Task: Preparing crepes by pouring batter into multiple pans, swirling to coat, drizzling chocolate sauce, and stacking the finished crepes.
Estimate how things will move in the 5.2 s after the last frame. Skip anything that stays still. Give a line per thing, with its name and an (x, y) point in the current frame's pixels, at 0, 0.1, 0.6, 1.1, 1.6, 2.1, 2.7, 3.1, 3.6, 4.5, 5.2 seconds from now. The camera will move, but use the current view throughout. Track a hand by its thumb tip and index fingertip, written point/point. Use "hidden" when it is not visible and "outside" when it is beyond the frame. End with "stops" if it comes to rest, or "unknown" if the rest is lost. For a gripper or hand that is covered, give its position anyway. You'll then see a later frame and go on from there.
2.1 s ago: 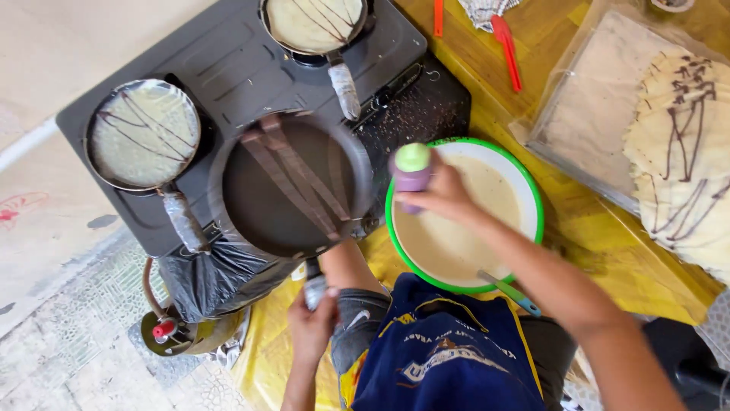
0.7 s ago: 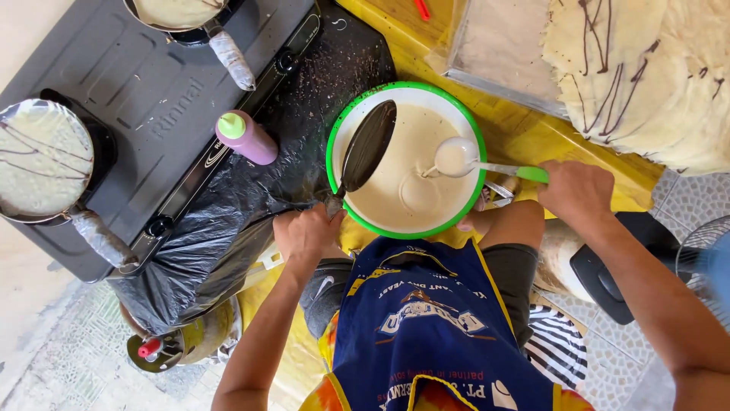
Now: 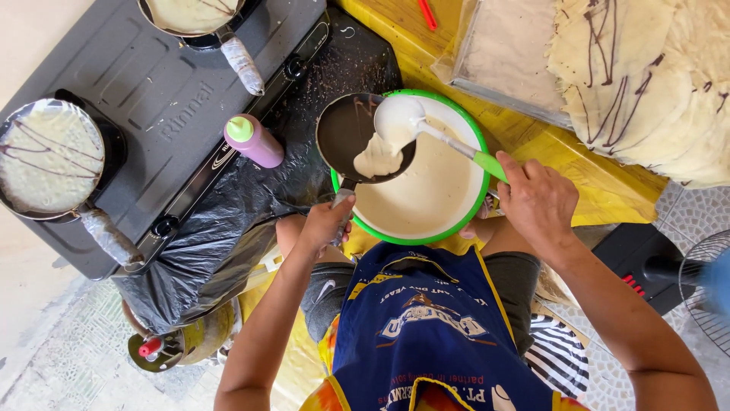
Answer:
small black frying pan with wrapped handle: (365, 138) (365, 141) (383, 114) (416, 170) (420, 156) (406, 152) (406, 156) (402, 160) (380, 172) outside outside
small black frying pan with wrapped handle: (192, 9) (192, 9) (192, 9) (192, 9) (192, 9) (192, 9) (192, 9) (192, 9) (192, 9) (456, 35) (633, 40)
ladle with green handle: (439, 136) (439, 127) (437, 151) (448, 155) (483, 145) (493, 141) (456, 214) (449, 220) (466, 229) stops
thin crepe with chocolate lines: (192, 9) (192, 9) (192, 9) (192, 9) (192, 9) (192, 9) (192, 9) (192, 9) (192, 9) (454, 38) hidden
left hand: (355, 198)/(352, 218) (353, 204)/(355, 224) (389, 204)/(390, 216) (393, 211)/(379, 226) (389, 230)/(383, 242) (378, 225)/(366, 233) (346, 216)/(335, 223) (352, 217)/(342, 226) (379, 233)/(371, 247) (242, 37)/(261, 52) (371, 202)/(388, 219)
right hand: (510, 181)/(499, 159) (511, 176)/(501, 153) (518, 199)/(503, 178) (495, 199)/(498, 177) (535, 203)/(542, 178) (529, 197)/(537, 177) (484, 235)/(479, 220) (469, 236)/(464, 221) (324, 101)/(327, 90) (511, 142)/(486, 130) (680, 138)/(684, 95)

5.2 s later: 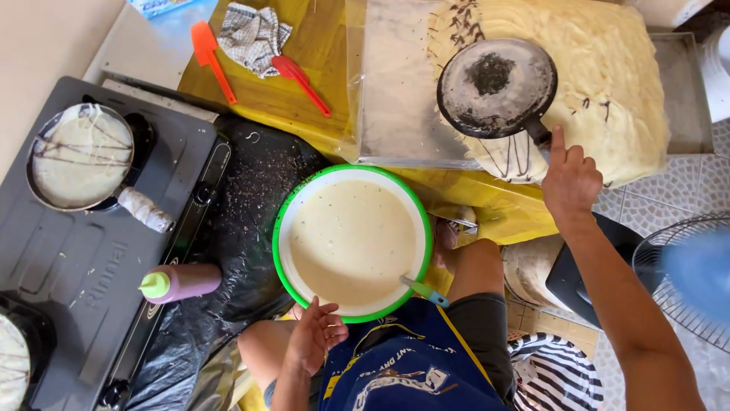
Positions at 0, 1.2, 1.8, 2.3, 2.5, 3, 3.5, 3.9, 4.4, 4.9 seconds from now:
small black frying pan with wrapped handle: (496, 88) outside (277, 274) (320, 257) (281, 257) (40, 375) (209, 247) (332, 210) (353, 211) (363, 219)
purple squeeze bottle with green cap: (182, 282) (179, 277) (358, 307) (393, 276) (369, 298) (186, 277) (178, 273) stops
left hand: (314, 299)/(338, 308) outside (311, 362)/(314, 377) (344, 348)/(344, 355) (313, 356)/(315, 364) outside (260, 360)/(255, 371) (345, 332)/(329, 350) (362, 331)/(347, 344) (368, 336)/(361, 342)
right hand: (573, 160)/(558, 125) (170, 311)/(178, 252) (330, 334)/(326, 280) (366, 305)/(376, 256) (331, 322)/(341, 258) (178, 297)/(179, 251) (207, 250)/(210, 244) (307, 205)/(328, 204) (338, 199)/(353, 192) (368, 143)/(364, 146)

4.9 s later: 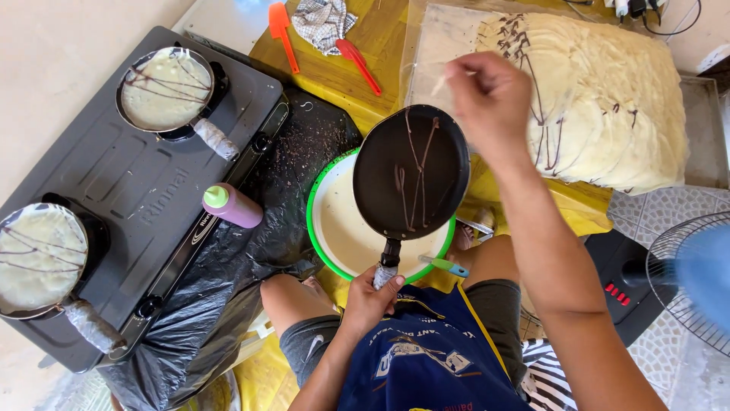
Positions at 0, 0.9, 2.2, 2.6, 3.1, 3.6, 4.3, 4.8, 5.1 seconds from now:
small black frying pan with wrapped handle: (411, 172) (396, 213) (216, 243) (199, 276) (343, 212) (355, 209) (347, 196) (352, 170) (381, 201)
ladle with green handle: (443, 265) (443, 265) hidden hidden (438, 219) (444, 220) (401, 182) (399, 201) (395, 204)
left hand: (401, 277)/(392, 285) (382, 281)/(388, 300) (265, 350)/(275, 353) (256, 369)/(261, 378) (338, 283)/(332, 298) (340, 266)/(332, 282) (330, 259)/(339, 278) (360, 257)/(366, 266) (357, 249)/(361, 269)
right hand: (452, 71)/(448, 73) (558, 286)/(561, 282) (310, 245)/(316, 208) (383, 262)/(386, 236) (472, 235)/(472, 234) (495, 237)/(492, 222) (469, 217)/(457, 199) (471, 234)/(458, 215) (455, 237)/(449, 216)

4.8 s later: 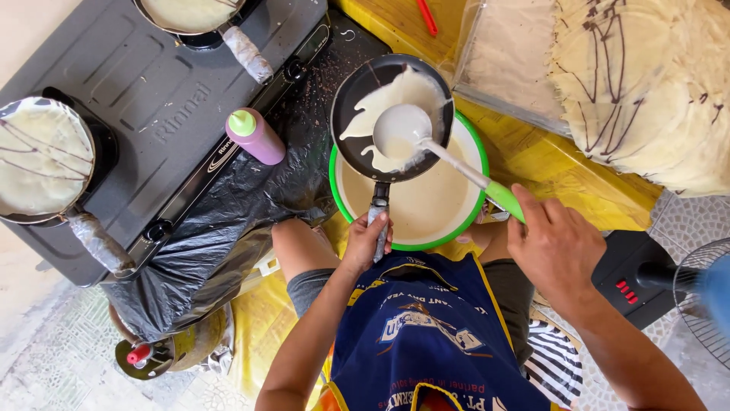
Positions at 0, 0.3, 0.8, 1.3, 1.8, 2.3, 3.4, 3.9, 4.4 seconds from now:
small black frying pan with wrapped handle: (391, 118) (418, 158) (419, 157) (450, 151) (403, 149) (401, 141) (409, 166) (395, 170) (328, 112)
small black frying pan with wrapped handle: (40, 159) (40, 159) (40, 159) (40, 159) (40, 159) (40, 159) (40, 159) (40, 159) outside
ladle with green handle: (451, 161) (442, 163) (467, 150) (477, 172) (485, 156) (481, 167) (452, 235) (469, 239) (469, 239)
thin crepe with chocolate lines: (40, 159) (40, 159) (40, 159) (40, 159) (40, 159) (40, 159) (40, 159) (40, 159) outside
left hand: (385, 214)/(389, 224) (384, 206)/(384, 227) (381, 223)/(370, 237) (404, 236)/(400, 248) (374, 226)/(362, 240) (375, 220)/(367, 233) (343, 227)/(346, 234) (367, 237)/(365, 236) (263, 212)/(266, 218)
right hand: (523, 211)/(516, 187) (499, 210)/(497, 187) (507, 201)/(514, 179) (549, 219)/(544, 198) (526, 209)/(540, 190) (521, 226)/(535, 206) (439, 245)/(455, 235) (299, 253)/(286, 241) (22, 208)/(39, 219)

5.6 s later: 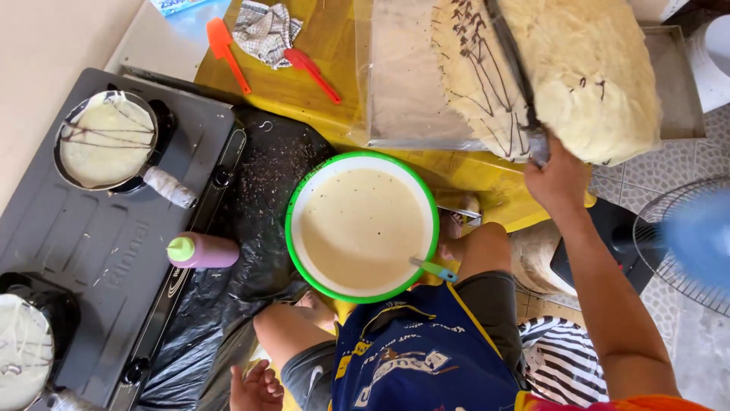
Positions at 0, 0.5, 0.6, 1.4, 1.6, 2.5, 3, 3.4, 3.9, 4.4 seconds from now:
small black frying pan with wrapped handle: (510, 51) (497, 43) (454, 49) (115, 372) (171, 340) (340, 242) (97, 339) (98, 306) (248, 184) (523, 262)
purple squeeze bottle with green cap: (203, 250) (203, 250) (203, 250) (202, 248) (215, 250) (431, 266) (214, 241) (193, 257) stops
red plastic spatula: (311, 74) (311, 74) (311, 74) (311, 74) (311, 74) (311, 74) (311, 74) (311, 74) (323, 70) (562, 307)
left hand: (231, 366)/(266, 361) (304, 309)/(311, 300) (332, 281)/(336, 269) outside (236, 408)/outside (348, 325)/(350, 338) (210, 401)/outside (191, 380)/(190, 399) (275, 282)/(270, 291) (472, 320)/(452, 334)
right hand: (529, 163)/(540, 138) (538, 148)/(559, 109) (491, 157)/(506, 132) (197, 281)/(203, 221) (203, 263)/(209, 219) (400, 283)/(401, 245) (211, 259)/(208, 212) (216, 236)/(210, 201) (342, 99)/(340, 80) (569, 334)/(568, 322)

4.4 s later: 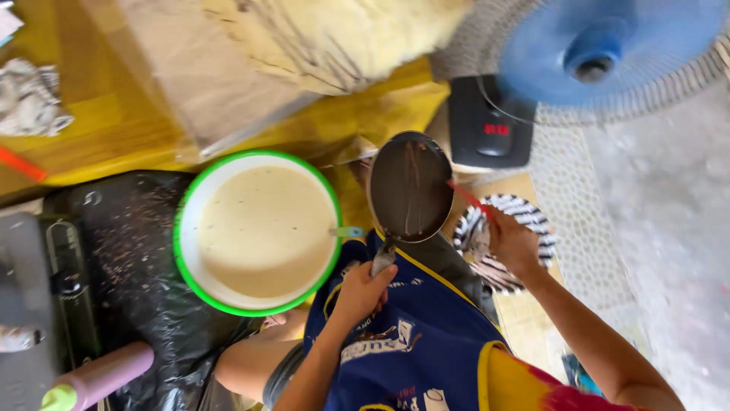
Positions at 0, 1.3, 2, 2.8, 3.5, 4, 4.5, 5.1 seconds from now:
small black frying pan with wrapped handle: (411, 187) (158, 324) (223, 268) (191, 280) (208, 239) (245, 246) (250, 233) (214, 258)
ladle with green handle: (346, 232) (346, 232) (296, 198) (216, 239) (220, 269) (245, 219) (234, 205) (291, 197)
red plastic spatula: (471, 200) (109, 149) stops
left hand: (393, 268)/(385, 289) (240, 378)/(261, 400) (262, 335)/(262, 354) (234, 335)/(256, 341) (250, 302)/(274, 306) (271, 314)/(281, 329) (281, 318)/(292, 330) (258, 339)/(252, 354)
right hand: (486, 219)/(483, 208) (238, 210)/(219, 190) (348, 173)/(348, 167) (312, 207)/(284, 203) (311, 238)/(284, 232) (326, 215)/(307, 193) (338, 204)/(316, 192) (357, 198)/(347, 180)

